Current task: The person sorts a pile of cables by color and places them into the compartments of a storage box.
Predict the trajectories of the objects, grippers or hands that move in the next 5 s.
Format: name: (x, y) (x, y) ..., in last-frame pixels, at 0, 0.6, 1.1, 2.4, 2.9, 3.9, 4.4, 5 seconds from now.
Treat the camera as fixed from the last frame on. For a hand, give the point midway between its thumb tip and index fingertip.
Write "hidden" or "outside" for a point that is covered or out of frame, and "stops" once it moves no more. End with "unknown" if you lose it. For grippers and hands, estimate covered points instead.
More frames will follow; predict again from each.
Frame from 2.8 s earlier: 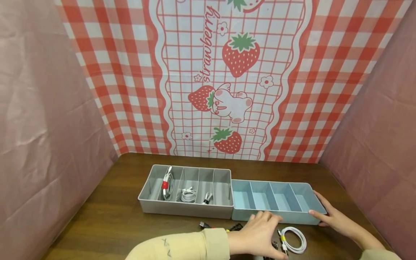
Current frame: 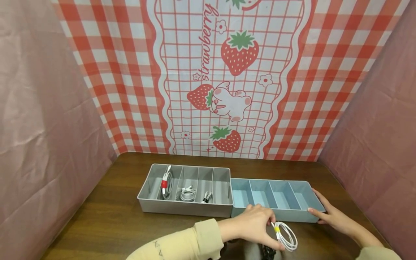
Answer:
white coiled cable with yellow tie: (285, 236) (284, 229) (276, 222) (252, 197) (243, 189) (232, 179) (228, 182) (224, 185)
left hand: (281, 235) (280, 228) (275, 221) (255, 196) (247, 188) (236, 179) (233, 181) (231, 184)

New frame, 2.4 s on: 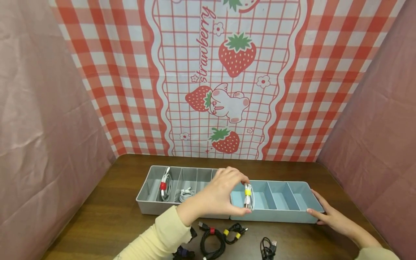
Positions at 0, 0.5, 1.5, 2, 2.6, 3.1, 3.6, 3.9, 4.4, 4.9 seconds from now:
white coiled cable with yellow tie: (249, 197) (241, 189) (229, 180) (226, 183) (223, 186) (222, 189) (218, 190) (222, 199) stops
left hand: (253, 197) (245, 189) (235, 180) (231, 182) (229, 185) (228, 188) (227, 187) (226, 185) (224, 182) (220, 179)

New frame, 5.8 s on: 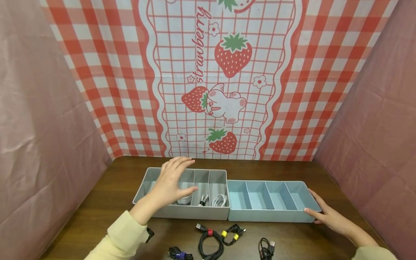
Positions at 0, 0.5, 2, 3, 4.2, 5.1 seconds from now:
left hand: (200, 174) (186, 177) (159, 188) (151, 189) stops
right hand: (310, 198) (310, 198) (310, 198) (311, 197) (293, 200) (272, 231)

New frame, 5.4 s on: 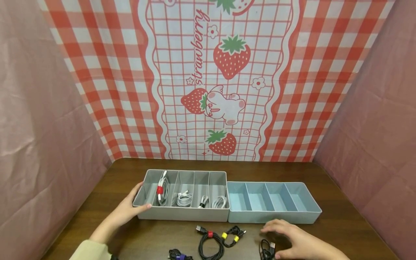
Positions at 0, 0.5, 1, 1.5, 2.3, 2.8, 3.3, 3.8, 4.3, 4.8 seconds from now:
thin black bundled cable: (266, 250) (266, 250) (268, 250) (268, 250) (272, 248) (274, 245) (273, 236) (274, 225) (275, 213) (271, 201)
right hand: (271, 241) (267, 247) (268, 249) (269, 249) (276, 245) (280, 240) (280, 231) (280, 220) (280, 208) (277, 196)

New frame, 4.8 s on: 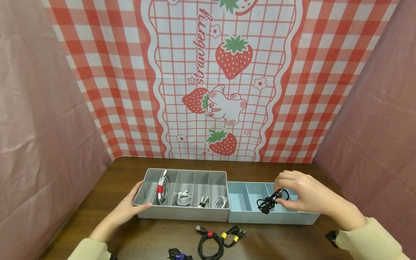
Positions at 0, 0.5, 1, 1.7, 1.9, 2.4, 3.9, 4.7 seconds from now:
thin black bundled cable: (272, 201) (265, 191) (257, 190) (244, 192) (242, 192) stops
right hand: (278, 197) (271, 188) (262, 186) (249, 188) (246, 188) (243, 192) (252, 190) (256, 192)

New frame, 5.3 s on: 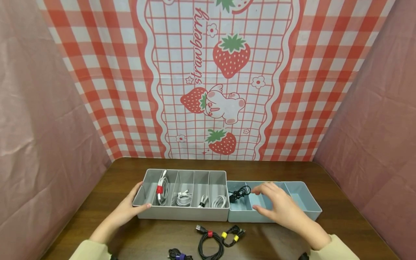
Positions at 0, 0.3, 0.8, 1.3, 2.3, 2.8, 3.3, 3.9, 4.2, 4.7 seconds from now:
black cable with two yellow ties: (232, 235) (232, 235) (232, 235) (232, 235) (233, 236) (234, 236) (236, 236) (241, 232) (244, 227) (248, 220)
right hand: (255, 199) (255, 204) (252, 215) (248, 226) (247, 236) (247, 236) (246, 233) (250, 227) (253, 223) (257, 215)

